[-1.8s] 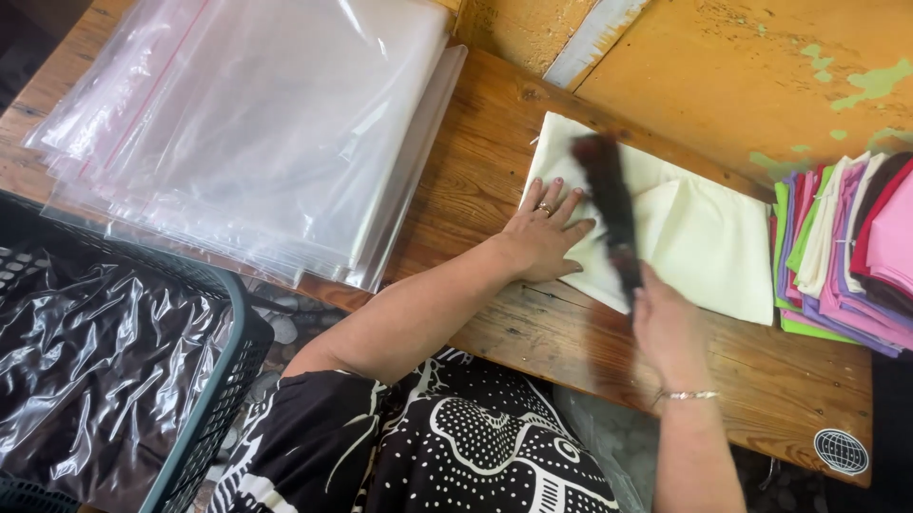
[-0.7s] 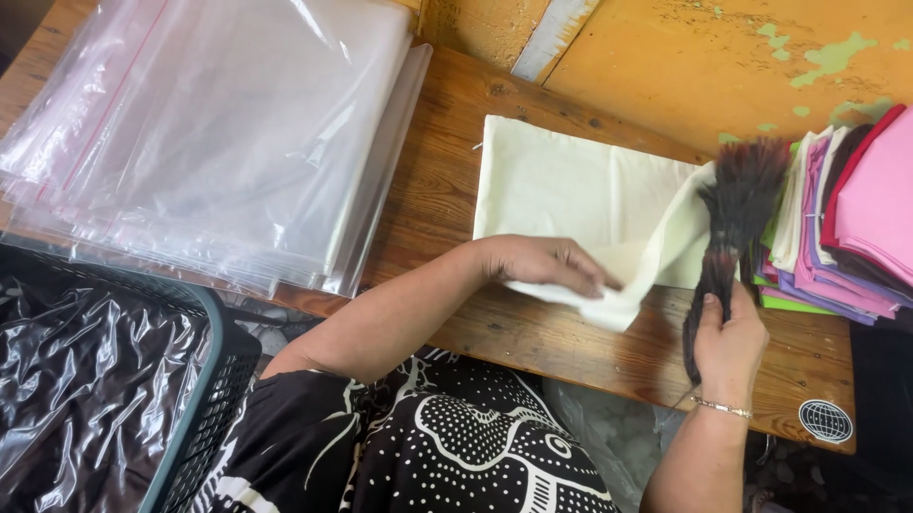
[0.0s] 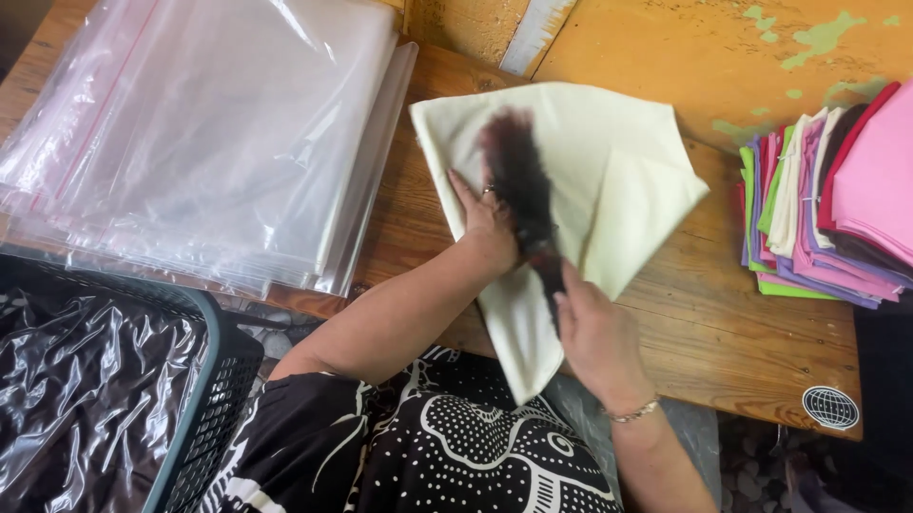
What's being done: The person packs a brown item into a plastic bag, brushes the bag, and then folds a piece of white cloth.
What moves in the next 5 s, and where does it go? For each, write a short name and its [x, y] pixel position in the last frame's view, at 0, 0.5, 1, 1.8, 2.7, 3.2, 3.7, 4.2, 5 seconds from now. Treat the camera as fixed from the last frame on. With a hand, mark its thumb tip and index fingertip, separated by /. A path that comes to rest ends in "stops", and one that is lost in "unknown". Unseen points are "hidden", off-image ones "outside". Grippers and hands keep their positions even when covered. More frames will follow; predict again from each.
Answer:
dark feather duster: [538, 239] [693, 229] [722, 244] [697, 215] [576, 210] [695, 264] [627, 247] [654, 213] [709, 277]
left hand: [536, 237]/[525, 202] [564, 218]/[542, 218] [513, 248]/[508, 251] [542, 193]/[522, 156] [555, 250]/[539, 203] [533, 261]/[514, 200] [519, 247]/[486, 175] [525, 257]/[502, 206] [522, 257]/[492, 195]
right hand: [571, 292]/[575, 262] [689, 283]/[704, 261] [700, 293]/[721, 279] [687, 251]/[696, 242] [593, 263]/[597, 228] [689, 297]/[694, 300] [626, 303]/[637, 272] [660, 252]/[664, 237] [708, 309]/[718, 284]

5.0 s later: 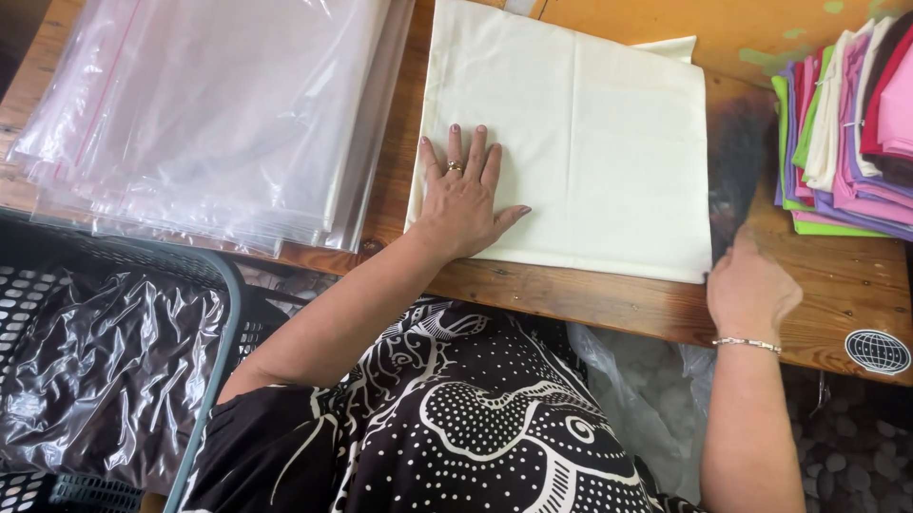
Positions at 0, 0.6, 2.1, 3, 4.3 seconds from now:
dark feather duster: [730, 214] [765, 208] stops
white cloth cover: [568, 150] [568, 150] [584, 137] [591, 130] [547, 140]
left hand: [528, 205]/[495, 144] [515, 198]/[495, 152] [491, 226]/[482, 243] [494, 220]/[482, 237] [509, 254]/[503, 214]
right hand: [733, 253]/[744, 227] [717, 267]/[706, 251] [499, 246]/[506, 249] [500, 244]/[512, 245] [633, 252]/[648, 229]

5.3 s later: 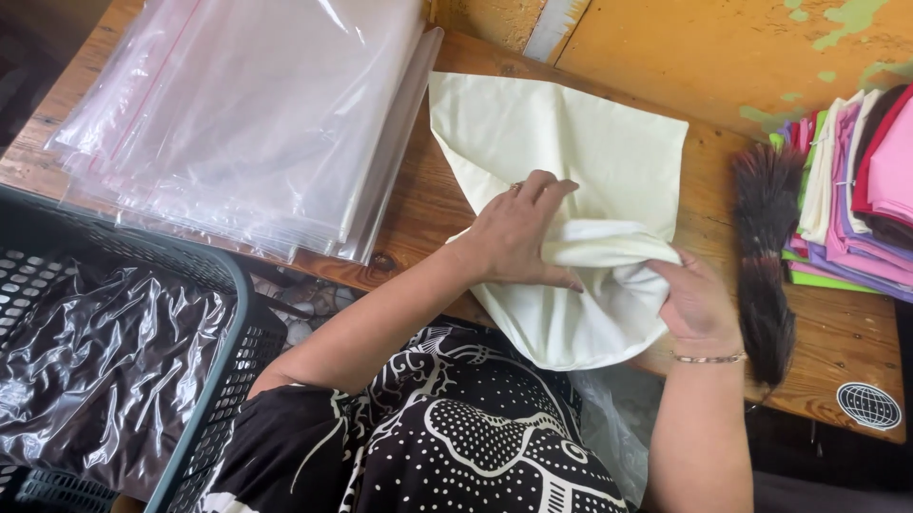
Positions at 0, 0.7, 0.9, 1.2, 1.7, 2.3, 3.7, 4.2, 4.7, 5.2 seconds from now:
white cloth cover: [571, 221] [572, 197] [584, 203] [558, 183] [580, 188] [591, 174] [564, 187] [587, 175] [592, 166] [605, 163]
left hand: [582, 277]/[569, 192] [544, 178]/[536, 195] [542, 143]/[551, 157] [530, 101]/[552, 128] [526, 152]/[502, 118] [511, 174]/[505, 161] [519, 194]/[529, 153] [516, 203]/[516, 170] [553, 170]/[545, 151] [523, 212]/[545, 213]
right hand: [637, 261]/[634, 246] [581, 244]/[610, 217] [543, 261]/[555, 270] [543, 283]/[572, 272] [660, 206]/[668, 222] [723, 201]/[733, 192] [637, 184]/[660, 150] [685, 194]/[702, 174] [697, 171]/[701, 187] [724, 166]/[725, 164]

